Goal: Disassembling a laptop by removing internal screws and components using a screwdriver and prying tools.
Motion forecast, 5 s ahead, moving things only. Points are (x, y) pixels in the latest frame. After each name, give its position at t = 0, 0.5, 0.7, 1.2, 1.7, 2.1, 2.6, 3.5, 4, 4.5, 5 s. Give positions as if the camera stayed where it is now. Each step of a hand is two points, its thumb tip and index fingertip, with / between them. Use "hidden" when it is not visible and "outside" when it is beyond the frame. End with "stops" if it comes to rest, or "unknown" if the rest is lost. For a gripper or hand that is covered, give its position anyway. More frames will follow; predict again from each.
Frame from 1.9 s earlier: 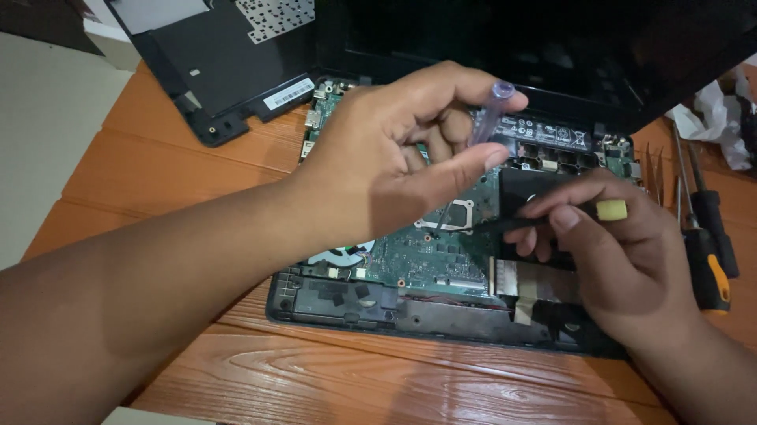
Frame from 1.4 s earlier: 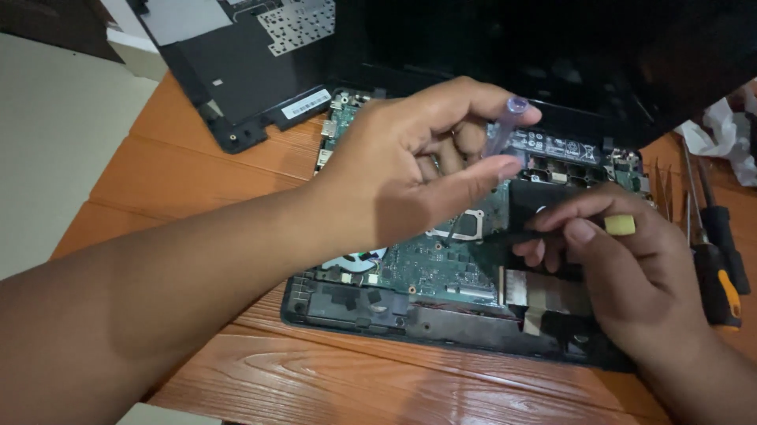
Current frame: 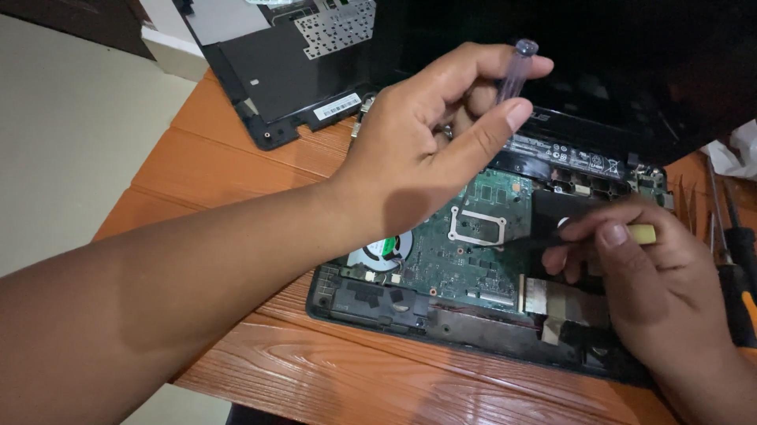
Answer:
screwdriver with clear purple handle: (505, 102) (519, 133) (522, 142) (525, 152) (523, 157) (523, 158) (525, 159) (525, 166) stops
black precision screwdriver with yellow cap: (574, 240) (561, 243) (561, 243) (559, 242) (557, 247) (553, 250) (558, 250) (560, 253) (563, 259) (559, 257) (559, 255)
left hand: (520, 111)/(545, 67) (539, 147)/(556, 104) (543, 156)/(562, 111) (545, 171)/(563, 122) (544, 174)/(566, 128) (544, 175)/(565, 132) (545, 177)/(565, 132) (542, 189)/(566, 138) stops
right hand: (600, 220)/(569, 236) (592, 229)/(563, 241) (592, 227)/(563, 241) (587, 229)/(560, 240) (586, 234)/(557, 245) (581, 242)/(560, 248) (586, 238)/(562, 248) (588, 236)/(563, 252) (595, 239)/(569, 258) (585, 239)/(561, 256) (588, 237)/(562, 254)

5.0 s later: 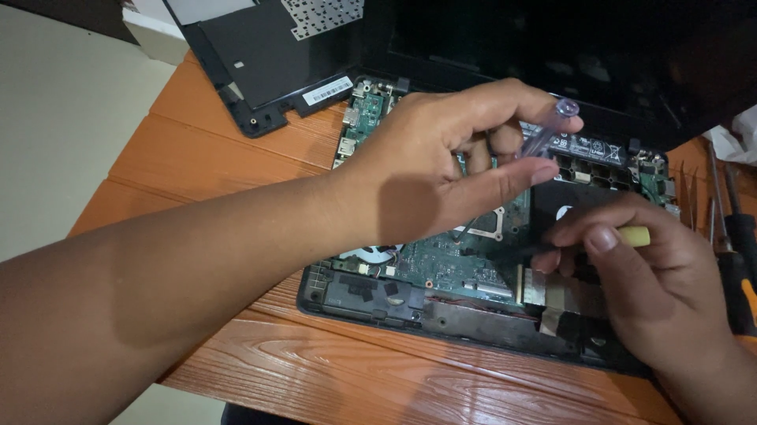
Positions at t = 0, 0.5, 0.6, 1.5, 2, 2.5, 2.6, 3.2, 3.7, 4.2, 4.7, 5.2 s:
right hand: (590, 226)/(563, 243) (593, 220)/(567, 240) (592, 220)/(564, 238) (603, 222)/(578, 240) (604, 219)/(577, 240) (599, 224)/(575, 241) (595, 233)/(573, 246) (595, 228)/(567, 246) (597, 223)/(570, 242) (594, 224)/(569, 242) stops

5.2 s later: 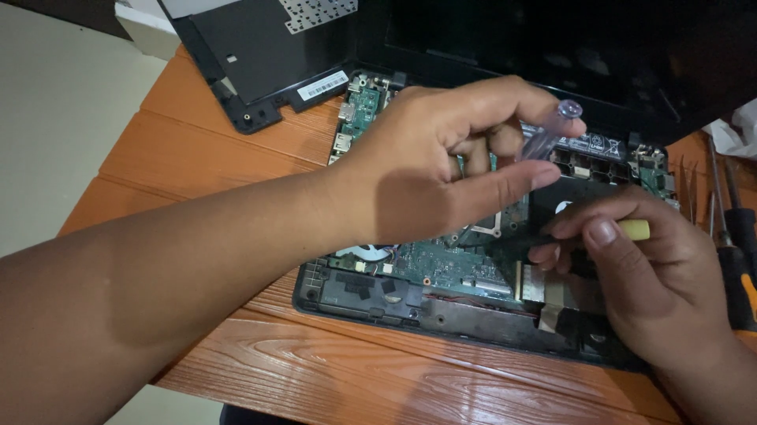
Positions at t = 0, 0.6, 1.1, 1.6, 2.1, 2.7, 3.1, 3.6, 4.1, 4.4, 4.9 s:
left hand: (548, 180)/(571, 129) (547, 165)/(568, 114) (548, 168)/(567, 118) (548, 173)/(575, 109) (549, 178)/(576, 114) (548, 179)/(575, 116) (550, 171)/(573, 107) (548, 174)/(572, 117) (547, 177)/(571, 121) (545, 170)/(569, 111) (545, 169)/(569, 113)

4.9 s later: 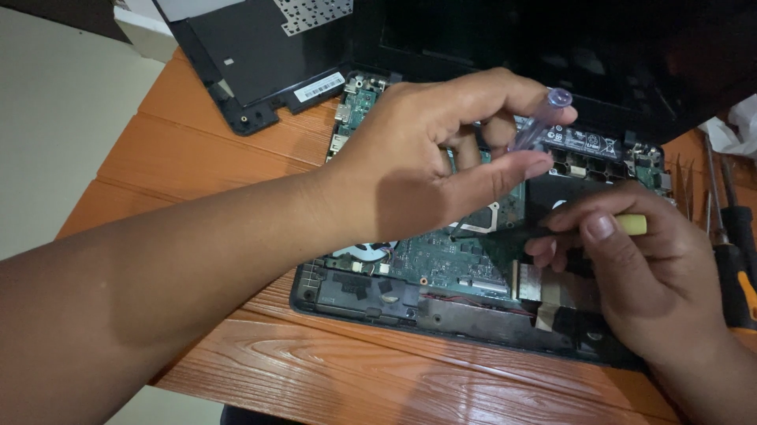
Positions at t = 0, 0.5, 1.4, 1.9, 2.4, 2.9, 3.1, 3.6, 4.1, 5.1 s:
screwdriver with clear purple handle: (520, 145) (521, 147) (519, 139) (519, 138) (518, 139) (519, 133) (504, 92) (449, 53) (452, 66) (462, 80)
black precision screwdriver with yellow cap: (555, 231) (553, 232) (553, 232) (551, 230) (549, 230) (558, 226) (591, 209) (648, 134) (578, 203) (545, 205)
left hand: (540, 170)/(563, 114) (542, 170)/(562, 115) (542, 163)/(563, 105) (542, 163)/(563, 105) (542, 162)/(561, 109) (542, 153)/(560, 100) (525, 109)/(542, 60) (454, 1)/outside (467, 21)/outside (481, 42)/(492, 11)
right hand: (585, 214)/(559, 230) (585, 214)/(559, 230) (584, 216)/(559, 231) (580, 216)/(557, 230) (580, 218)/(557, 231) (590, 212)/(564, 225) (631, 194)/(597, 205) (679, 114)/(654, 130) (634, 168)/(585, 181) (517, 212)/(481, 185)

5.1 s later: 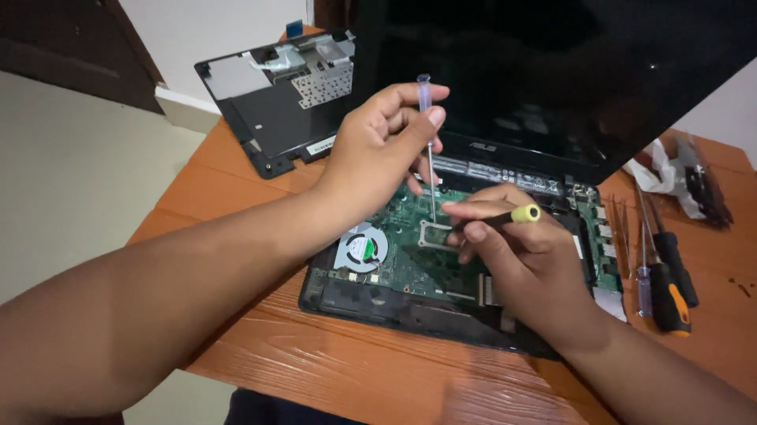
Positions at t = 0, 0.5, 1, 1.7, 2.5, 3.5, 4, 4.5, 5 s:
black precision screwdriver with yellow cap: (490, 222) (483, 214) (474, 208) (467, 214) (459, 223) (455, 222) (455, 225) (458, 220) (453, 219)
left hand: (437, 115)/(446, 96) (446, 121)/(454, 102) (441, 118)/(452, 96) (442, 121)/(454, 101) (442, 124)/(454, 103) (443, 127)/(456, 105) (441, 125)/(452, 103) (443, 127)/(456, 107) (445, 130)/(458, 109)
right hand: (470, 227)/(446, 210) (459, 236)/(479, 178) (457, 236)/(494, 154) (447, 244)/(486, 164) (448, 246)/(471, 182) (452, 229)/(465, 173) (447, 229)/(469, 173) (462, 228)/(473, 166) (452, 233)/(479, 164)

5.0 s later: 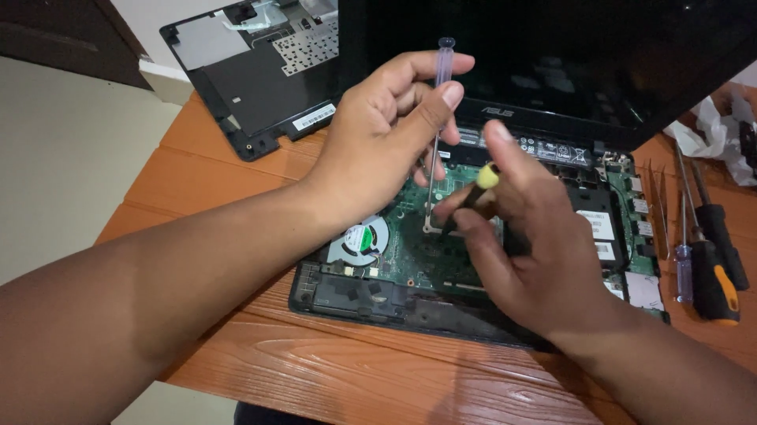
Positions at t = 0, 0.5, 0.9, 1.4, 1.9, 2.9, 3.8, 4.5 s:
screwdriver with clear purple handle: (439, 120) (440, 120) (442, 121) (445, 122) (446, 122) (445, 121) (445, 121) (419, 93)
black precision screwdriver with yellow cap: (466, 203) (471, 203) (474, 208) (471, 200) (476, 210) (517, 172) (519, 166) (506, 203)
left hand: (454, 93)/(470, 65) (456, 94)/(471, 67) (458, 97)/(474, 68) (460, 97)/(477, 70) (461, 98)/(476, 70) (460, 96)/(475, 66) (466, 101)/(474, 63) (430, 66)/(443, 31)
right hand: (465, 219)/(498, 134) (457, 217)/(479, 143) (462, 217)/(484, 144) (459, 222)/(498, 128) (460, 223)/(490, 146) (489, 183)/(547, 91) (514, 149)/(519, 110) (477, 190)/(464, 182)

